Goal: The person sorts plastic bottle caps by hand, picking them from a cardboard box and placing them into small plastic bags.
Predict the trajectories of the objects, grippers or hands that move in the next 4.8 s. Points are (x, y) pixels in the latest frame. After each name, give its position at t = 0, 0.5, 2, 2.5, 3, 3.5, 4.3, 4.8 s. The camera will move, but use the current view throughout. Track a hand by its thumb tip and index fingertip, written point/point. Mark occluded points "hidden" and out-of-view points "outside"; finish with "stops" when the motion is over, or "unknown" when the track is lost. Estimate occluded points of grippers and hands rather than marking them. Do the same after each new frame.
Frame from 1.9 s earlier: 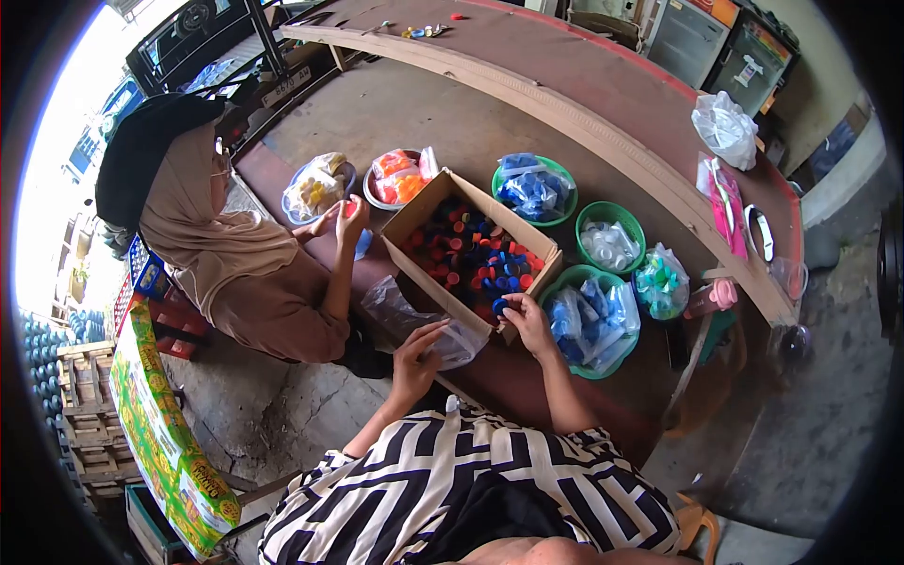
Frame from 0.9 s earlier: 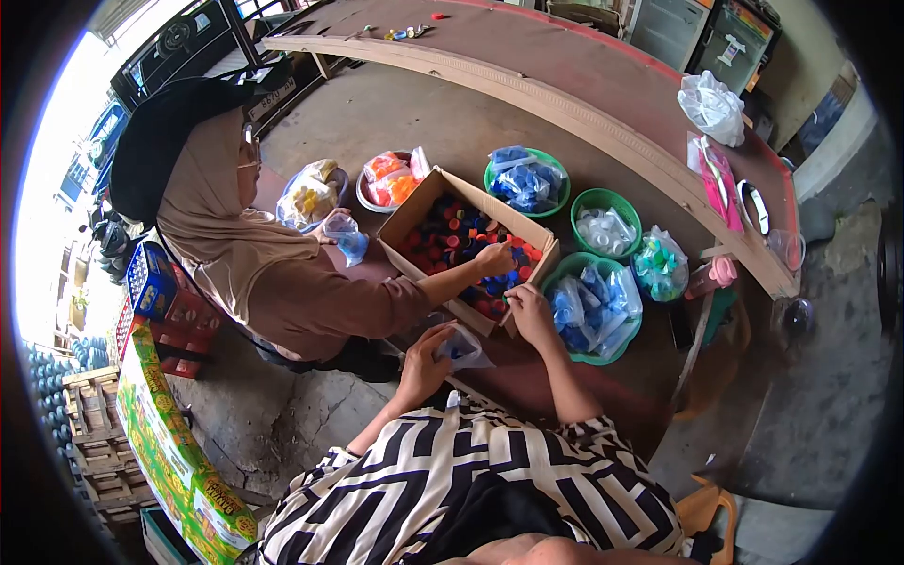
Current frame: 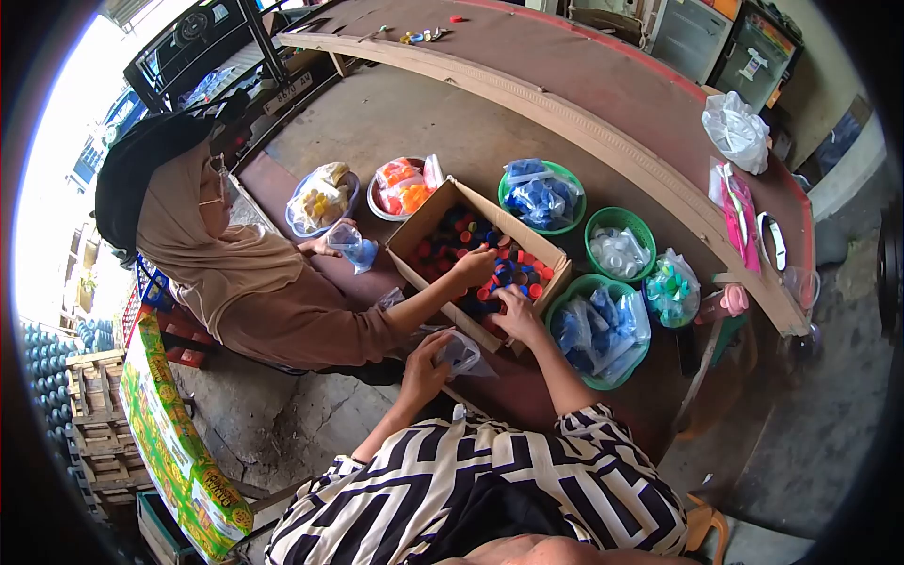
small clear plastic bag: (460, 355) (479, 364) (459, 359) (462, 359) (469, 364) (458, 364) (473, 366) (453, 367)
left hand: (441, 364)/(452, 334) (462, 364)/(476, 336) (439, 365)/(449, 335) (445, 361)/(458, 331) (451, 366)/(464, 337) (439, 370)/(452, 340) (453, 362)/(468, 335) (436, 372)/(447, 344)
right hand: (491, 312)/(493, 293) (485, 369)/(479, 343) (502, 273)/(504, 262) (500, 321)/(506, 305) (500, 320)/(502, 313) (492, 295)/(484, 290) (482, 362)/(484, 337) (481, 304)/(475, 298)

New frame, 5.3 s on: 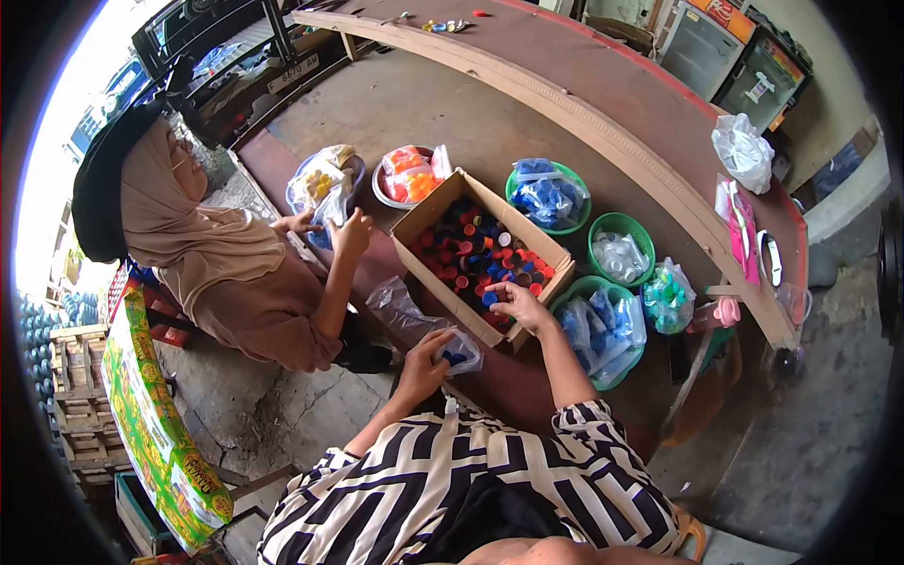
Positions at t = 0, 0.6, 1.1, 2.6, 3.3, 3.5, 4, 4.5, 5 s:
blue bottle cap: hidden hidden hidden hidden (493, 278) (503, 295) hidden hidden hidden
left hand: (439, 357)/(452, 329) (458, 361)/(473, 333) (443, 374)/(455, 344) (448, 366)/(463, 337) (443, 364)/(455, 335) (454, 359)/(467, 330) (453, 357)/(468, 329) (444, 363)/(457, 335) (439, 367)/(450, 337)
right hand: (490, 305)/(486, 287) (497, 343)/(494, 316) (490, 267)/(480, 263) (509, 284)/(507, 275) (501, 268)/(497, 274) (517, 287)/(511, 290) (481, 347)/(479, 340) (516, 262)/(514, 255) (478, 234)/(475, 212)

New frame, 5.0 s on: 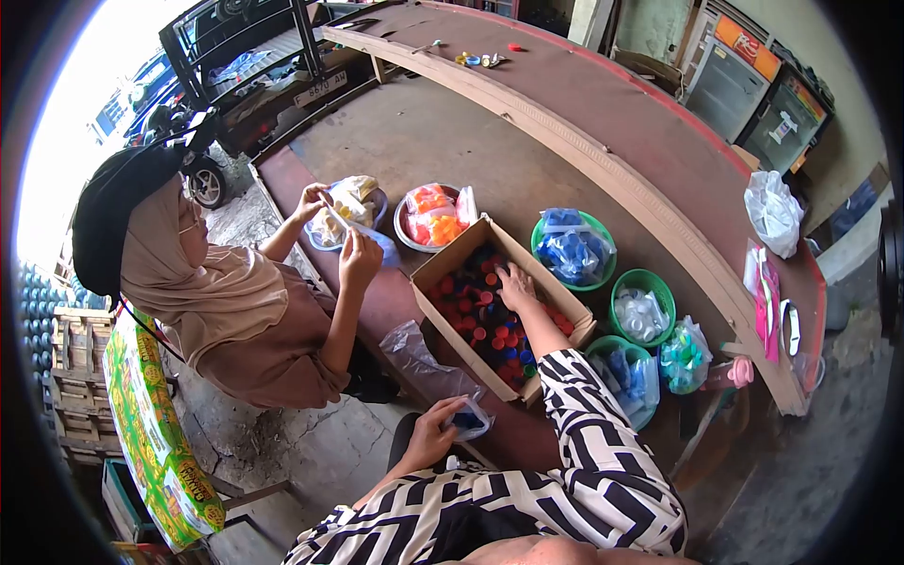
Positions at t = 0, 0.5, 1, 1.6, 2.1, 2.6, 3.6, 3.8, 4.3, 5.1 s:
small clear plastic bag: (469, 420) (480, 419) (481, 429) (476, 437) (479, 434) (483, 433) (481, 434) (478, 436) (474, 441) (472, 422)
blue bottle cap: hidden (520, 332) (535, 354) (526, 376) (526, 398) hidden hidden hidden hidden hidden
left hand: (451, 425)/(465, 397) (462, 423)/(481, 398) (464, 430)/(484, 406) (461, 439)/(480, 413) (461, 435)/(481, 408) (467, 428)/(485, 404) (459, 432)/(479, 406) (459, 434)/(478, 409) (455, 442)/(475, 418) (453, 418)/(474, 395)
right hand: (499, 284)/(498, 261) (525, 335)/(523, 324) (527, 358)/(531, 346) (516, 382)/(530, 353) (515, 405)/(526, 384) (483, 447)/(489, 432) (513, 392)/(516, 374) (510, 390)/(510, 371) (512, 389)/(507, 373) (503, 371)/(506, 361)

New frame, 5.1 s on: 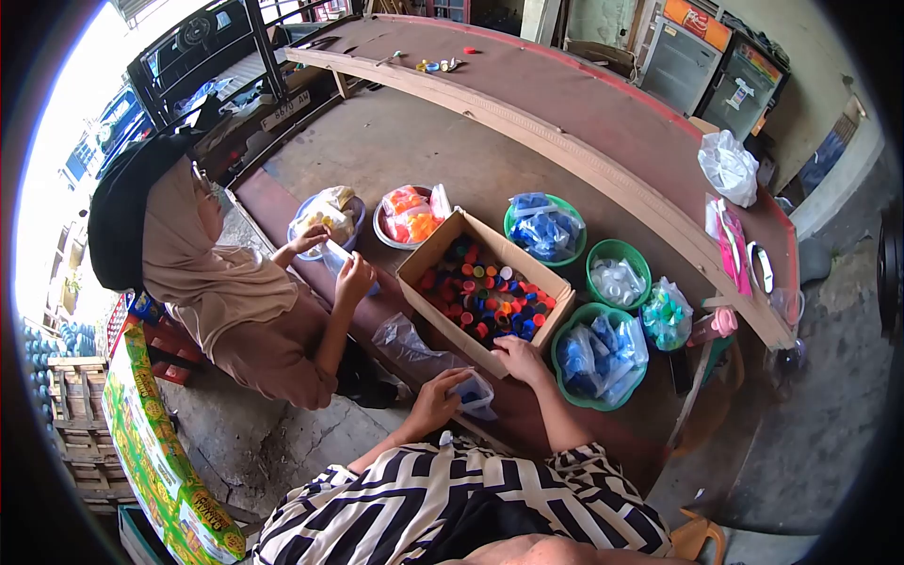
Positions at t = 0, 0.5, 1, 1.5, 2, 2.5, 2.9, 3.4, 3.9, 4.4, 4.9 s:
small clear plastic bag: (473, 395) (456, 364) (455, 346) (460, 342) (464, 352) (473, 360) (465, 359) (459, 351) (470, 350) stops
blue bottle cap: hidden hidden hidden (477, 262) (462, 315) hidden hidden hidden hidden hidden hidden
left hand: (454, 394)/(471, 369) (436, 368)/(451, 343) (436, 344)/(454, 325) (442, 338)/(458, 322) (442, 345)/(456, 326) (454, 353)/(468, 331) (446, 360)/(464, 337) (440, 353)/(456, 330) (452, 342)/(469, 322) (452, 348)/(467, 325) (446, 350)/(463, 327)
right hand: (495, 348)/(496, 338) (471, 246)/(466, 240) (474, 264)/(473, 261) (476, 257)/(469, 253) (467, 309)/(462, 303) (486, 331)/(481, 326) (462, 274)/(458, 269) (453, 274)/(455, 258) (479, 316)/(478, 297) (471, 276)/(467, 276) (477, 268)/(472, 272)

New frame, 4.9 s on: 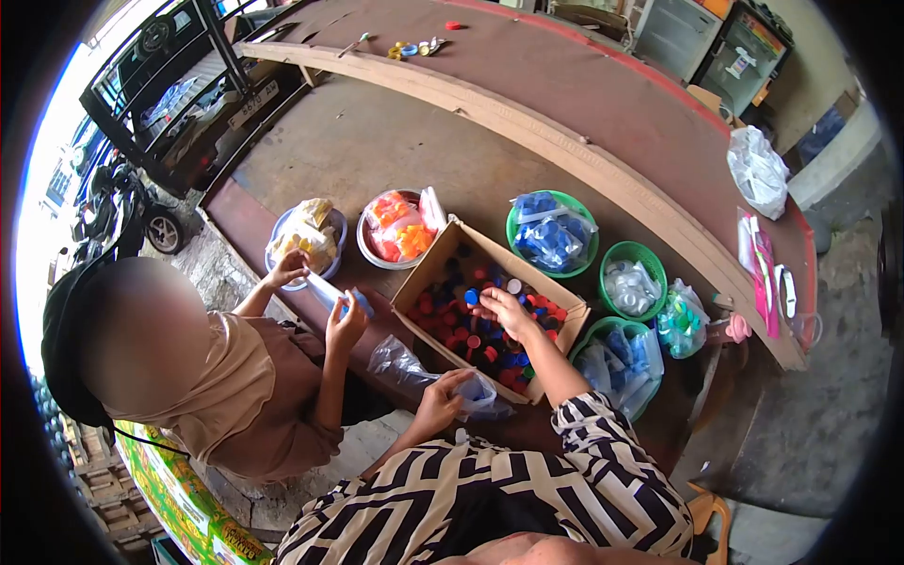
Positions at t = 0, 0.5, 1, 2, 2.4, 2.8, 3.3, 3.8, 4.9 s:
small clear plastic bag: (479, 395) (488, 398) (473, 415) (469, 407) (472, 401) (476, 399) (483, 403) (492, 402) (501, 407)
left hand: (457, 394)/(473, 368) (468, 394)/(485, 368) (454, 421)/(472, 393) (447, 414)/(465, 388) (451, 405)/(471, 380) (453, 403)/(474, 378) (462, 404)/(483, 379) (476, 403)/(494, 377) (483, 408)/(503, 388)
right hand: (481, 292)/(476, 296) (496, 387)/(493, 383) (489, 343)/(485, 340) (509, 305)/(511, 290) (522, 321)/(517, 315) (509, 308)/(511, 299) (518, 326)/(519, 320) (514, 368)/(508, 362) (533, 330)/(529, 327)

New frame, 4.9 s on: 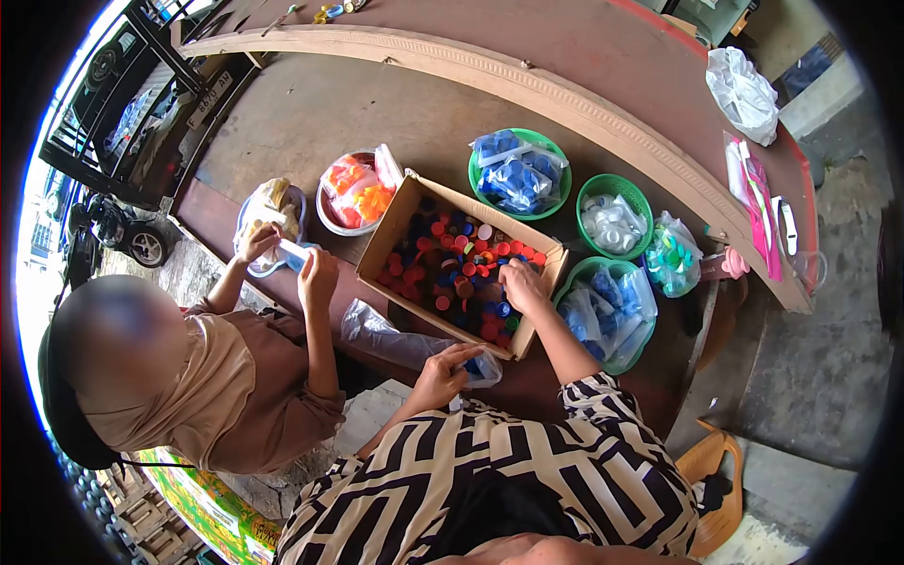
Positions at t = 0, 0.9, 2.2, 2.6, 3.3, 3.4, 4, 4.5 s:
small clear plastic bag: (479, 369) (486, 380) (518, 412) (514, 404) (503, 398) (504, 394) (519, 403) (504, 407)
blue bottle cap: hidden (516, 323) (543, 392) hidden hidden hidden hidden hidden
left hand: (460, 371)/(479, 347) (467, 381)/(488, 356) (502, 412)/(520, 383) (498, 407)/(514, 378) (486, 402)/(503, 375) (487, 401)/(503, 374) (502, 404)/(519, 376) (488, 412)/(505, 382)
right hand: (509, 279)/(505, 277) (521, 313)/(516, 309) (545, 386)/(544, 379) (541, 350)/(532, 344) (504, 267)/(504, 263) (504, 269)/(503, 246) (538, 405)/(537, 380) (547, 343)/(541, 336)

